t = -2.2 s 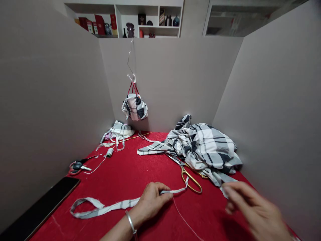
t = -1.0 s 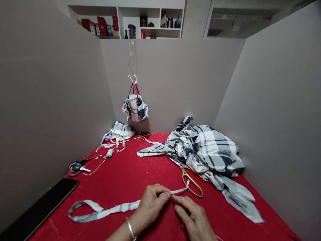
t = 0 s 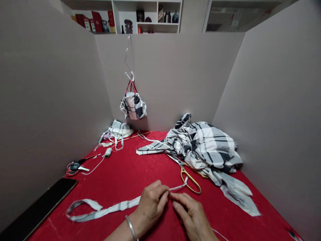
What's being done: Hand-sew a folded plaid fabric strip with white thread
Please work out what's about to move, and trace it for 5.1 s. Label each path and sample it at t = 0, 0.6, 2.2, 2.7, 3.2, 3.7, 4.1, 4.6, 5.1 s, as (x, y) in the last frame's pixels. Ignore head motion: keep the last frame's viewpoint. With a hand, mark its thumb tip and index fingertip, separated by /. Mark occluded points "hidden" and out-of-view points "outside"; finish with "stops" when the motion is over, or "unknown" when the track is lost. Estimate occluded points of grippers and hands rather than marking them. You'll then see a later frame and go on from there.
needle with white thread: (170, 193) (172, 194) hidden hidden (176, 234) (185, 224) (186, 225) (185, 225) (183, 226)
left hand: (167, 191)/(171, 196) (171, 190)/(173, 196) (169, 199)/(169, 198) (167, 194)/(169, 201) (168, 196)/(170, 202) (168, 201)/(170, 203) (169, 203)/(168, 206) (168, 195)/(169, 202) (168, 196)/(169, 204)

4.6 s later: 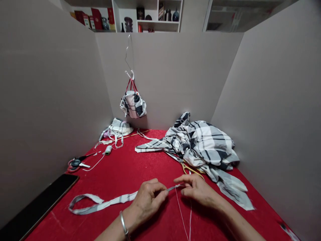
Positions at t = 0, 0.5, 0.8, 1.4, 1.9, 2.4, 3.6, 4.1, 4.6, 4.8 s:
long folded plaid fabric strip: (125, 198) (125, 198) (125, 198) (152, 188) (157, 190) stops
needle with white thread: (183, 218) (180, 218) (183, 216) (190, 210) stops
left hand: (166, 190)/(167, 197) (167, 191)/(168, 198) (163, 190)/(161, 195) (160, 196)/(156, 189) (156, 190)/(156, 185) (156, 193)/(155, 194) (156, 194)/(155, 191) (155, 193)/(156, 191) (158, 188)/(153, 188) (156, 188)/(152, 183)
right hand: (184, 194)/(174, 185) (176, 191)/(176, 195) (178, 188)/(182, 194) (188, 184)/(190, 191) (189, 185)/(191, 192) (190, 184)/(192, 191) (190, 184)/(192, 191) (190, 184)/(192, 192) stops

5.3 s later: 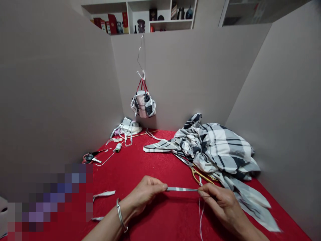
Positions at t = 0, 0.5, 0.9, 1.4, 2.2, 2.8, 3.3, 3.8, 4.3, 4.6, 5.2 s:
long folded plaid fabric strip: (169, 189) (169, 190) (168, 188) (166, 188) (170, 190) (172, 192) (172, 194) (169, 192) (171, 190) (174, 190) (175, 192)
needle with white thread: (201, 218) (199, 218) (200, 219) (196, 215) (196, 216) (195, 218) (195, 219) (193, 218) (190, 216) (192, 217) (192, 218)
left hand: (169, 186)/(167, 195) (170, 189)/(166, 193) (168, 188)/(163, 188) (166, 188)/(165, 184) (166, 191)/(169, 192) (169, 191)/(163, 188) (170, 192)/(165, 191) (167, 192)/(169, 192) (164, 188)/(170, 190) (170, 191)/(172, 193) (174, 191)/(167, 192)
right hand: (202, 191)/(201, 199) (201, 193)/(198, 199) (201, 192)/(201, 200) (198, 194)/(198, 202) (199, 193)/(199, 201) (199, 196)/(197, 204) (198, 195)/(197, 202) (197, 196)/(197, 205) stops

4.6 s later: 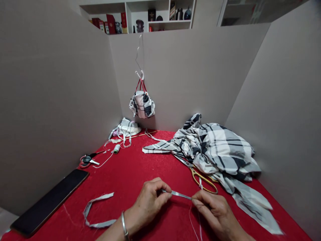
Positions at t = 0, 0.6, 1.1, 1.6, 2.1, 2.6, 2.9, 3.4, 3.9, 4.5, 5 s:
long folded plaid fabric strip: (173, 193) (174, 195) (174, 198) (176, 202) (176, 200) (168, 197) (158, 216) (160, 215) (168, 219) (165, 222) (165, 222)
needle with white thread: (192, 221) (192, 222) (192, 227) (195, 232) (197, 234) (191, 227) (191, 225) (187, 230) (189, 225) (185, 233) (178, 225)
left hand: (169, 194)/(171, 196) (173, 194)/(167, 195) (170, 196)/(172, 202) (172, 202)/(175, 207) (172, 197)/(174, 202) (163, 196)/(168, 197) (173, 198)/(168, 205) (173, 196)/(175, 200) (185, 200)/(186, 203) (176, 198)/(179, 202) (172, 199)/(175, 203)
right hand: (195, 198)/(196, 209) (196, 199)/(196, 209) (194, 204)/(195, 214) (198, 202)/(200, 214) (196, 204)/(189, 192) (190, 203)/(192, 213) (190, 200)/(192, 211) (189, 203)/(194, 215) (192, 199)/(193, 209) (179, 210)/(179, 216) unknown

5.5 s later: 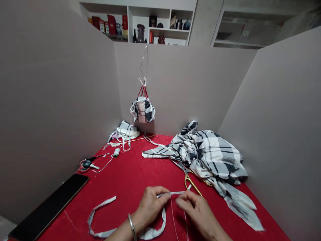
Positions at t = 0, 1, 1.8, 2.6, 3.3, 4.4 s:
needle with white thread: (174, 218) (178, 213) (170, 197) (170, 196) (170, 195) (175, 211)
right hand: (177, 200)/(178, 204) (191, 198)/(190, 190) (174, 204)/(168, 198) (175, 204)/(169, 199) (175, 202)/(168, 198) (174, 197)/(168, 196)

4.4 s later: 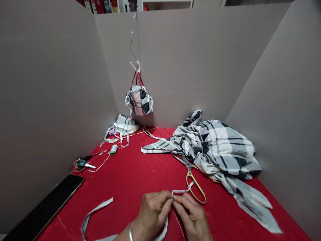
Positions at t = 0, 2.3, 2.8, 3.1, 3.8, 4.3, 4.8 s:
needle with white thread: (178, 218) (178, 229) (169, 202) stops
left hand: (170, 199)/(173, 203) (170, 197)/(171, 200) stops
right hand: (176, 202)/(168, 199) (207, 206)/(202, 202) (174, 209)/(167, 206) (173, 206)/(166, 209) (174, 205)/(168, 205) (175, 205)/(169, 207) (174, 205)/(170, 212)

